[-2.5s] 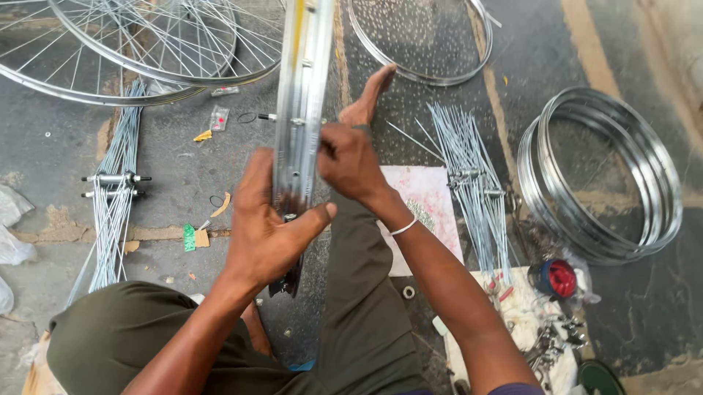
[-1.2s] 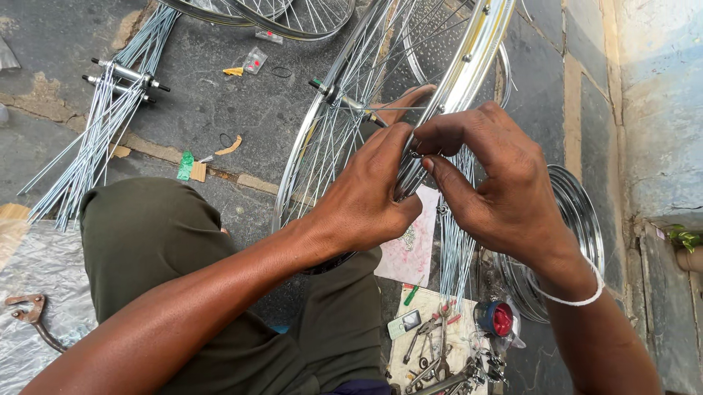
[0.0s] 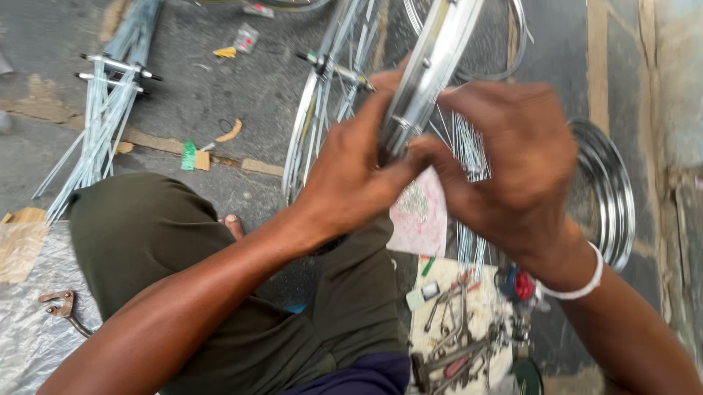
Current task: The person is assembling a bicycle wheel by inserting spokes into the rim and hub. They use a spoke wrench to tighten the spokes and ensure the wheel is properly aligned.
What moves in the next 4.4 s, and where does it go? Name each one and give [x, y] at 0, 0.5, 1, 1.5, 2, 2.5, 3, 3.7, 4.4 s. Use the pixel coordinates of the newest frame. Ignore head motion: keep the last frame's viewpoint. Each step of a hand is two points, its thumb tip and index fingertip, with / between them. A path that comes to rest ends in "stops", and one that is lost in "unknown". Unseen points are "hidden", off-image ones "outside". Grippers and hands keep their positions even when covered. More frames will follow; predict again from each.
spoked bicycle wheel: [373, 93] [300, 138] [316, 92] [330, 74] [331, 81] [316, 81] [305, 74] [328, 68] hidden
round spoke wrench: hidden [382, 265] [378, 206] [270, 125] [237, 131] [212, 132] [231, 129] [232, 124] [181, 113]
left hand: [411, 146]/[410, 83] [283, 154]/[275, 136] [222, 141]/[215, 127] [213, 127]/[208, 110] [210, 133]/[206, 113] [196, 116]/[197, 117] [180, 123]/[170, 112] [218, 95]/[207, 81] unknown
right hand: [440, 131]/[459, 109] [387, 270]/[390, 261] [385, 204]/[381, 204] [276, 150]/[311, 106] [258, 159]/[259, 118] [226, 154]/[226, 110] [241, 149]/[246, 114] [237, 138]/[242, 86] [191, 138]/[198, 77]

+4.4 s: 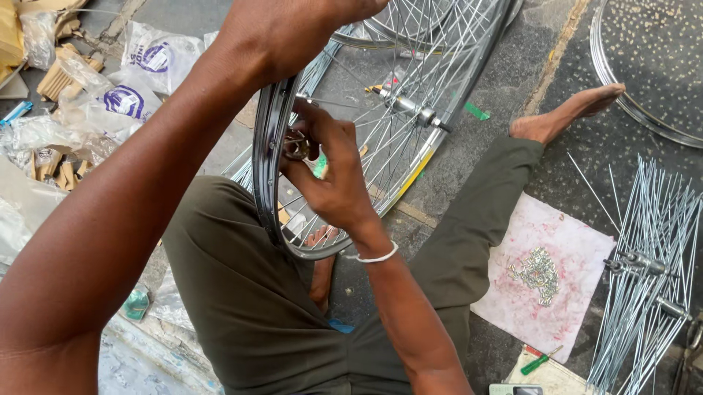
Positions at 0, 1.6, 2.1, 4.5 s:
spoked bicycle wheel: hidden [408, 92] [431, 89] outside
round spoke wrench: [294, 145] [304, 138] [449, 178] [495, 377]
right hand: [293, 165]/[304, 119] [296, 168]/[303, 124] [456, 180]/[451, 175] [451, 302]/[462, 298]

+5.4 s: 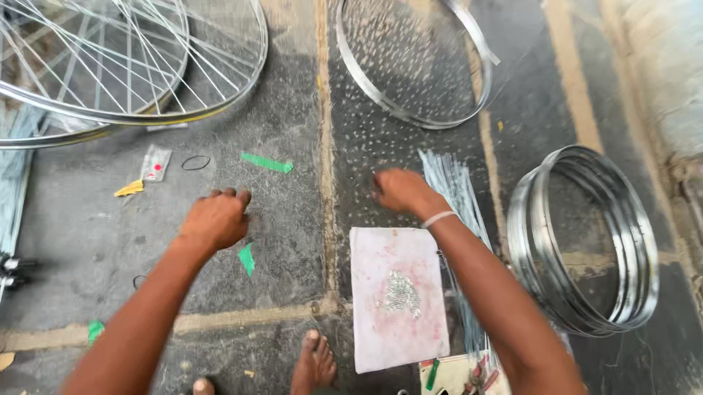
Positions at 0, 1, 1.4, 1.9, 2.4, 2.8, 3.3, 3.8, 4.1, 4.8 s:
bare chrome wheel rim: [414, 49] [462, 49] [375, 338] [314, 310] [277, 375] [325, 311] outside outside outside outside
left hand: [244, 210]/[242, 191] [252, 218]/[212, 197] [308, 380]/[271, 306] outside outside outside outside outside outside outside
right hand: [376, 192]/[381, 183] [532, 3]/[532, 23] [432, 168]/[453, 166] [547, 298]/[563, 292] [493, 392]/[493, 388] [476, 387]/[483, 383] outside outside outside outside

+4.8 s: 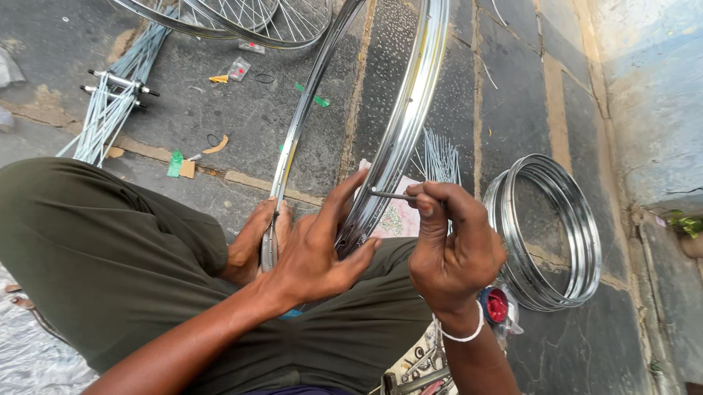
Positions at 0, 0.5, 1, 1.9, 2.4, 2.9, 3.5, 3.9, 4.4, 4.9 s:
thin metal punch rod: [398, 196] [399, 215] [443, 231] [382, 232] [377, 220] [388, 199] [394, 195] [409, 203] [489, 218] [405, 211]
left hand: [372, 247]/[360, 177] [394, 231]/[385, 196] [380, 244]/[364, 210] [379, 242]/[367, 205] [387, 238]/[374, 191] [390, 222]/[375, 177] [396, 222]/[387, 177] [401, 224]/[393, 179] [389, 224]/[375, 191] [384, 222]/[368, 182]
right hand: [434, 204]/[443, 195] [423, 230]/[433, 220] [485, 251]/[503, 240] [404, 249]/[419, 242] [406, 233]/[408, 223] [403, 197]/[406, 187] [402, 207]/[401, 199] [424, 195]/[423, 186] [532, 233]/[535, 214] [435, 222]/[446, 211]

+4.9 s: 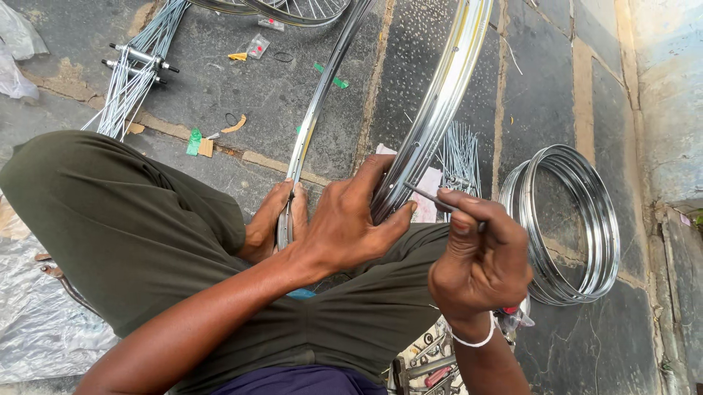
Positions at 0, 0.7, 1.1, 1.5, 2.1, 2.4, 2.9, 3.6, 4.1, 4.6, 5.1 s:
thin metal punch rod: [433, 199] [402, 192] [495, 249] [459, 159] [409, 178] [449, 148] [446, 152] [479, 141] [508, 132] [439, 172] [406, 177]
left hand: [407, 210]/[392, 167] [419, 212]/[402, 165] [414, 196]/[402, 139] [424, 185]/[414, 143] [435, 190]/[424, 142] [438, 190]/[430, 140] [437, 188]/[429, 129] [416, 186]/[408, 130] [428, 158]/[404, 96] [402, 209]/[395, 151] [405, 207]/[397, 147]
right hand: [465, 212]/[477, 201] [412, 210]/[423, 202] [484, 219]/[493, 197] [497, 176]/[495, 172] [430, 139]/[445, 137] [446, 150]/[458, 148] [450, 152]/[455, 151] [412, 144]/[418, 140] [571, 138]/[562, 131] [479, 174]/[477, 164] [431, 167]/[439, 167]

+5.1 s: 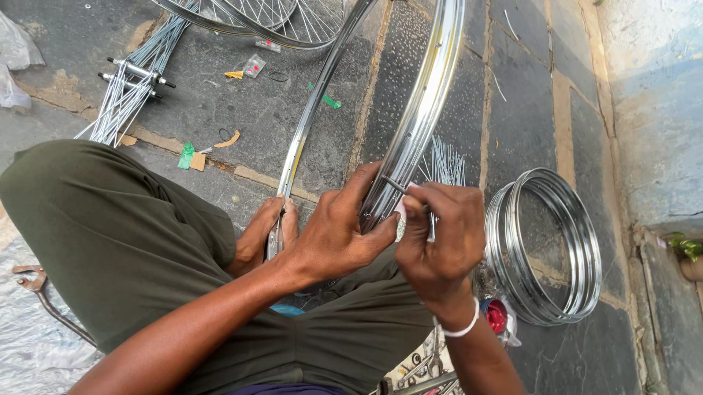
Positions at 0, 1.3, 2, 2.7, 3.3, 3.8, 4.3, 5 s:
bare chrome wheel rim: [365, 140] [366, 137] [351, 126] [342, 123] [342, 125] [354, 126] [359, 137] [354, 152]
thin metal punch rod: [400, 189] [416, 193] [413, 177] [412, 173] [416, 160] [419, 168] hidden hidden
left hand: [398, 218]/[390, 161] [415, 204]/[392, 183] [418, 187]/[397, 163] [418, 191]/[402, 164] [418, 190]/[397, 166] [418, 196]/[403, 162] [416, 194]/[404, 160] [423, 193]/[403, 178]
right hand: [423, 180]/[430, 180] [445, 194]/[451, 198] [431, 183]/[441, 185] [435, 179]/[443, 180] [431, 154]/[436, 160] [437, 175]/[442, 176] [417, 168]/[430, 187] [428, 181]/[427, 178]

